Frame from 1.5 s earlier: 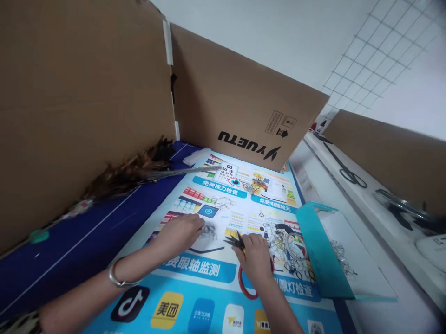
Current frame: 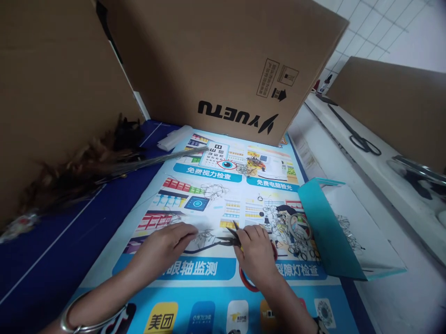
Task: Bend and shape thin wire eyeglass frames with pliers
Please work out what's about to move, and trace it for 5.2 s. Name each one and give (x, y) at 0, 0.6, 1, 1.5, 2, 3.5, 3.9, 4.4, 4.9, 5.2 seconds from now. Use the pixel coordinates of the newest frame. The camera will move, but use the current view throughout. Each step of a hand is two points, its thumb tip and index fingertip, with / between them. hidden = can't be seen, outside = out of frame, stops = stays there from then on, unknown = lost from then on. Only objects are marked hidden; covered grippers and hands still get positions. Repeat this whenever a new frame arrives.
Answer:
small yellow-handled pliers: (232, 241) (228, 249) (224, 255) (224, 257) (229, 253) (230, 250) (227, 256) (229, 260) stops
thin silver wire frame piece: hidden (199, 239) (206, 243) (206, 244) (205, 242) (205, 246) (207, 252) (208, 252) (209, 255) (204, 249)
left hand: (193, 235)/(198, 233) (195, 239)/(196, 240) (198, 249)/(201, 245) (197, 250)/(201, 244) (196, 249)/(199, 244) (194, 253)/(199, 250) (199, 258)/(200, 257) (197, 257)/(200, 255) (199, 262)/(205, 259) (192, 255)/(197, 250)
right hand: (238, 245)/(237, 234) (232, 252)/(230, 240) (228, 257)/(228, 245) (230, 258)/(230, 256) (236, 254)/(233, 250) (234, 254)/(233, 243) (230, 260)/(230, 249) (233, 261)/(235, 261) (234, 265)/(237, 262) (231, 263)/(231, 258)

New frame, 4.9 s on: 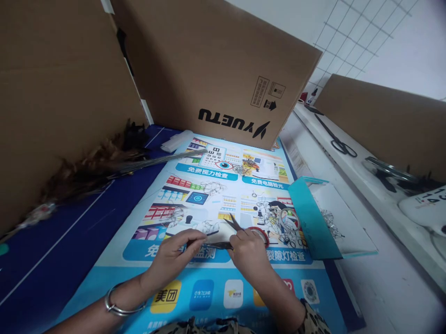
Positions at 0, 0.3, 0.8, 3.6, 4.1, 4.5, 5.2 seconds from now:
small yellow-handled pliers: (226, 245) (226, 242) (215, 250) hidden hidden hidden (230, 222)
thin silver wire frame piece: (210, 235) (206, 230) (201, 228) (173, 207) (177, 207) (178, 208) (189, 211)
left hand: (202, 239)/(206, 238) (196, 234)/(200, 231) (188, 236)/(195, 231) (171, 210)/(174, 209) (171, 211)/(179, 209) (172, 214)/(179, 211) (184, 215)/(181, 220)
right hand: (230, 248)/(234, 245) (228, 245)/(228, 240) (212, 257)/(205, 266) unknown

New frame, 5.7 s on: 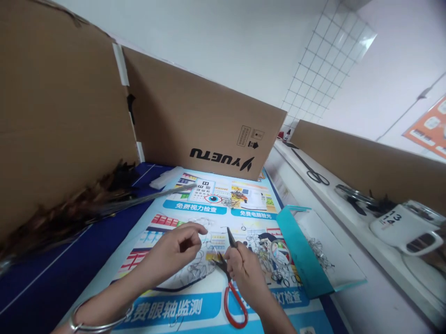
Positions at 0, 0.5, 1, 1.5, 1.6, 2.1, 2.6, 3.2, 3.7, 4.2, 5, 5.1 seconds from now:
small yellow-handled pliers: (232, 241) (226, 255) (224, 256) (229, 244) (232, 237) (230, 228) (229, 233) (229, 232) (225, 235) stops
thin silver wire frame piece: (209, 241) (212, 255) (213, 259) (213, 252) (215, 245) (212, 234) stops
left hand: (194, 246)/(194, 253) (198, 261)/(197, 267) (201, 260)/(199, 267) (198, 253)/(197, 257) (200, 244)/(198, 249) (199, 235)/(197, 237) (202, 233)/(199, 238) (211, 229)/(206, 235) (212, 234)/(207, 239) (212, 233)/(213, 236) (201, 235)/(210, 234) (203, 233)/(210, 233)
right hand: (231, 248)/(227, 261) (224, 262)/(220, 275) (223, 263)/(222, 278) (227, 250)/(224, 264) (231, 243)/(228, 255) (232, 233)/(232, 244) (229, 238)/(230, 250) (229, 236)/(229, 249) (224, 241)/(227, 251) stops

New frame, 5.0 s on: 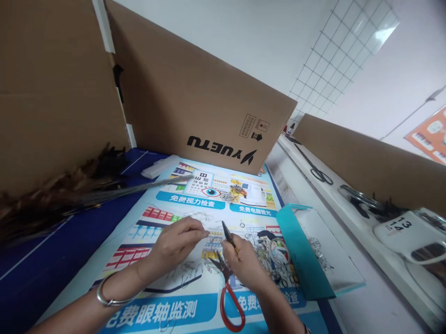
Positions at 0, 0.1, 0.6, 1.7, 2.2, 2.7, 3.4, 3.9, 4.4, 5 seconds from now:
small yellow-handled pliers: (229, 236) (227, 237) (228, 235) (223, 237) (218, 245) (217, 252) (215, 259) (215, 261) (215, 261) (220, 258)
thin silver wire frame piece: (215, 236) (214, 236) (212, 237) (207, 246) (204, 255) (201, 269) (199, 274) (197, 276) (197, 276) (191, 270)
left hand: (199, 235)/(209, 236) (200, 234)/(209, 234) (197, 240)/(204, 237) (198, 244)/(198, 249) (193, 261)/(201, 245) (192, 275)/(195, 259) (188, 281)/(190, 268) (188, 279)/(184, 279) (187, 276)/(183, 283) (183, 268)/(176, 280)
right hand: (225, 242)/(225, 252) (224, 243)/(225, 253) (225, 240)/(225, 247) (219, 243)/(219, 251) (214, 250)/(213, 258) (213, 259)/(209, 268) (210, 267)/(206, 277) (208, 269)/(204, 278) (209, 269)/(204, 279) (213, 264)/(209, 270)

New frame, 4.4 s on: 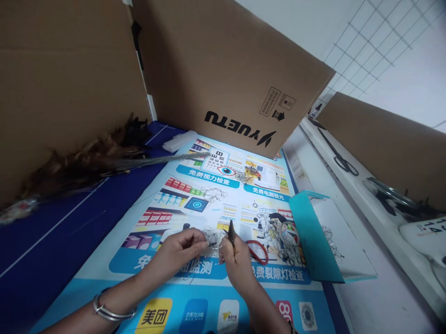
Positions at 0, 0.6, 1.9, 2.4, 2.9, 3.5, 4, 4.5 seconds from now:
small yellow-handled pliers: (231, 234) (236, 231) (220, 241) (235, 230) (232, 235) (232, 236) (232, 237) (237, 234)
left hand: (207, 242)/(202, 247) (203, 234)/(197, 243) (207, 244)/(203, 252) (203, 234)/(198, 243) (204, 235)/(199, 244) (204, 236)/(199, 245) (201, 234)/(210, 225) (203, 237)/(208, 238)
right hand: (225, 239)/(220, 247) (230, 235)/(225, 240) (216, 248)/(215, 263) (232, 236)/(222, 242) (223, 243)/(223, 247) (223, 243)/(223, 247) (222, 245)/(221, 249) (227, 241)/(226, 243)

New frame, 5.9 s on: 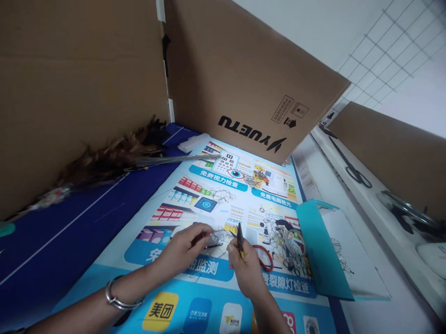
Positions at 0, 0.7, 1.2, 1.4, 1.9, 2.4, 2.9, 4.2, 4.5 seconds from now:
small yellow-handled pliers: (240, 238) (243, 238) (241, 239) (239, 240) (239, 242) (239, 241) (238, 240) (220, 250) (222, 249)
thin silver wire frame piece: (220, 236) (219, 237) (219, 238) (218, 240) (219, 242) (218, 241) (214, 238) stops
left hand: (208, 238)/(212, 236) (207, 239)/(207, 241) (211, 234)/(210, 234) (210, 233)/(210, 233) (210, 236)/(209, 242) (209, 238)/(207, 243) (208, 238)/(204, 243) (212, 243)/(211, 250) (209, 238)/(210, 242)

